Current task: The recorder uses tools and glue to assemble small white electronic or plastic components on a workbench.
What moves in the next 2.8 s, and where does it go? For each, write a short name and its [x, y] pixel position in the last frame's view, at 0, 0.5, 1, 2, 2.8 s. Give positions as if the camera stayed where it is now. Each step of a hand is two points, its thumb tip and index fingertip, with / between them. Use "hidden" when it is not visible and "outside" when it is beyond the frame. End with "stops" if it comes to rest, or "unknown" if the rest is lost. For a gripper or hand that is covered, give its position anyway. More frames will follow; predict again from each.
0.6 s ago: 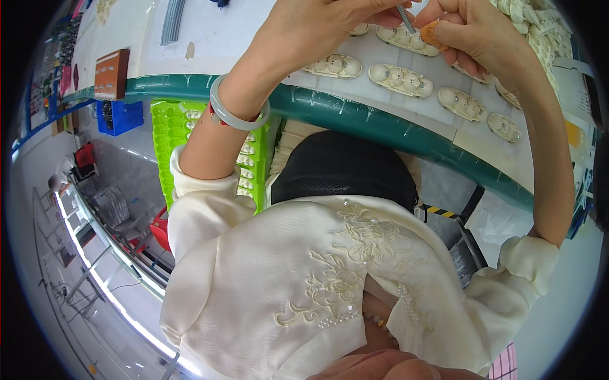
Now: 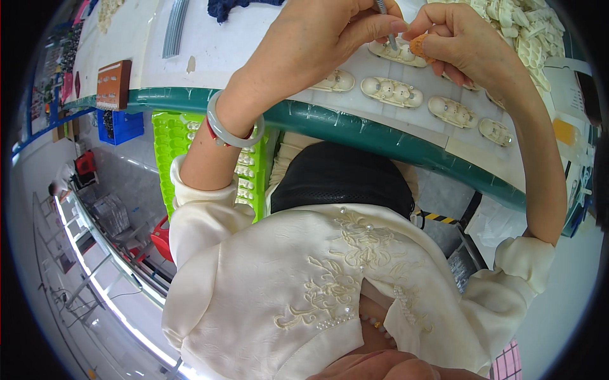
thin gray stick tool: [385, 17] [389, 15] [365, 9] [387, 16] [324, 11]
small orange glue bottle: [422, 47] [419, 44] [403, 40] [410, 42] [411, 41]
left hand: [396, 21]/[384, 17] [398, 38]/[396, 24] [371, 18]/[368, 5] [393, 37]/[391, 21] [336, 23]/[329, 8]
right hand: [414, 44]/[415, 45] [412, 43]/[410, 45] [398, 35]/[402, 43] [406, 38]/[399, 43] [411, 36]/[400, 36]

